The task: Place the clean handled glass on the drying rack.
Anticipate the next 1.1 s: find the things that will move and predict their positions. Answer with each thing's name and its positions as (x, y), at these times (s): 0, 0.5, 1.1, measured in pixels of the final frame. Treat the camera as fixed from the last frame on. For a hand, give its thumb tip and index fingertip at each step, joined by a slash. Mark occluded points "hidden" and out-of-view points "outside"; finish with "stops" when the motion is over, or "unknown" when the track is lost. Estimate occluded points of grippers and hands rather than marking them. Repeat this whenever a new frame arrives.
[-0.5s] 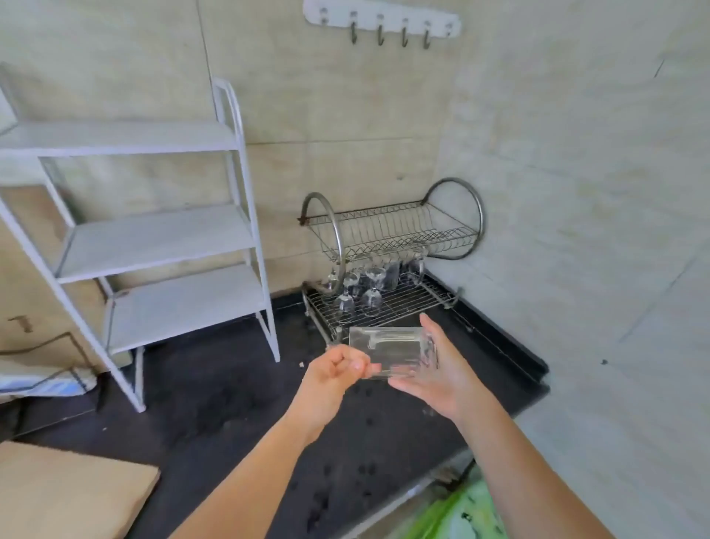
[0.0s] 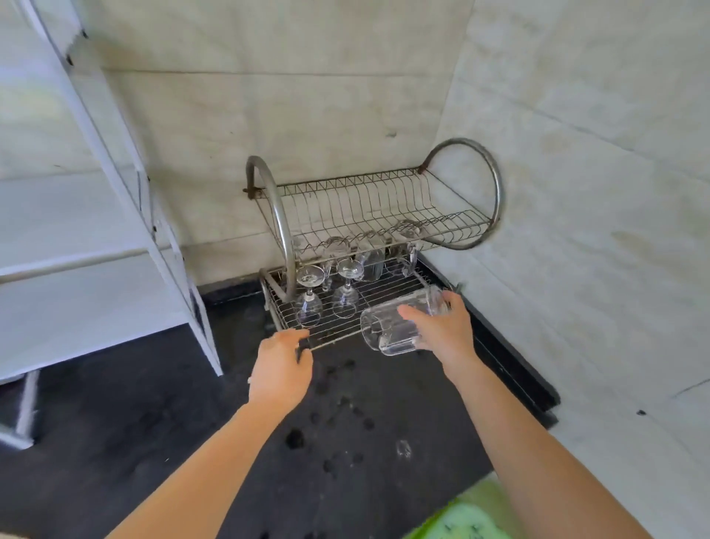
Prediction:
clear glass mug with handle: (402, 322) (387, 278) (380, 278)
left hand: (304, 346)/(306, 327) (293, 340)/(299, 344) (293, 338)/(297, 336)
right hand: (398, 305)/(437, 290) (374, 285)/(402, 253) (369, 281)/(392, 242)

